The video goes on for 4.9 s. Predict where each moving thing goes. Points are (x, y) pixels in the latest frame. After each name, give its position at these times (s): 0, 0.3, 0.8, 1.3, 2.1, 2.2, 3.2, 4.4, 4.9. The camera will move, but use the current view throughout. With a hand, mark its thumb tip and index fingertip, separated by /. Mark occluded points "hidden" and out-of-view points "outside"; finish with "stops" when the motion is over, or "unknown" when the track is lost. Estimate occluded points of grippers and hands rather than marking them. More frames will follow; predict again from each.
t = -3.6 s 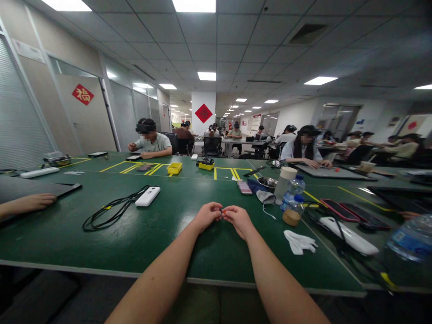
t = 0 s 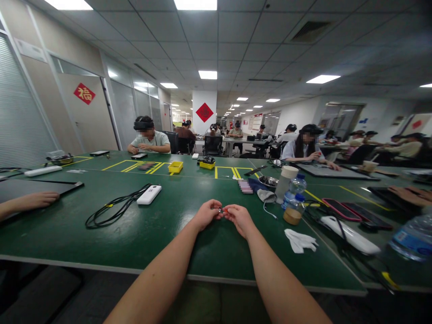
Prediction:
left hand: (220, 212)/(222, 206) (220, 210)/(221, 206) (218, 203)/(220, 206) (221, 209)/(221, 207) stops

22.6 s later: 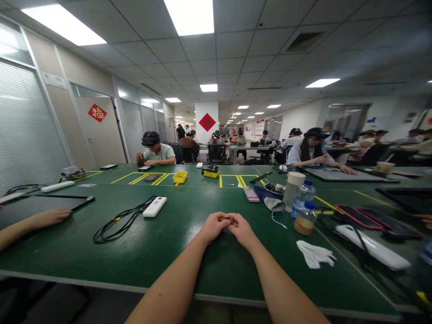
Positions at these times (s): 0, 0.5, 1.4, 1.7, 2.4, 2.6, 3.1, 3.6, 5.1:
small shiny metal part: (224, 220) (222, 219) hidden hidden (174, 212) (187, 216) (229, 225) (230, 225) (222, 219)
left hand: (231, 222)/(232, 220) (224, 216)/(224, 213) (219, 221)/(218, 220) (189, 216)/(185, 216) (180, 211)/(178, 213) (196, 212)/(194, 213) (227, 215)/(229, 214) (222, 230)/(228, 225) (221, 221)/(223, 219)
right hand: (227, 225)/(225, 216) (229, 224)/(228, 212) (229, 225)/(227, 217) (229, 225)/(226, 221) (231, 222)/(228, 221) (233, 220)/(229, 220) (239, 216)/(236, 216) (235, 226)/(230, 223) (234, 247)/(237, 238)

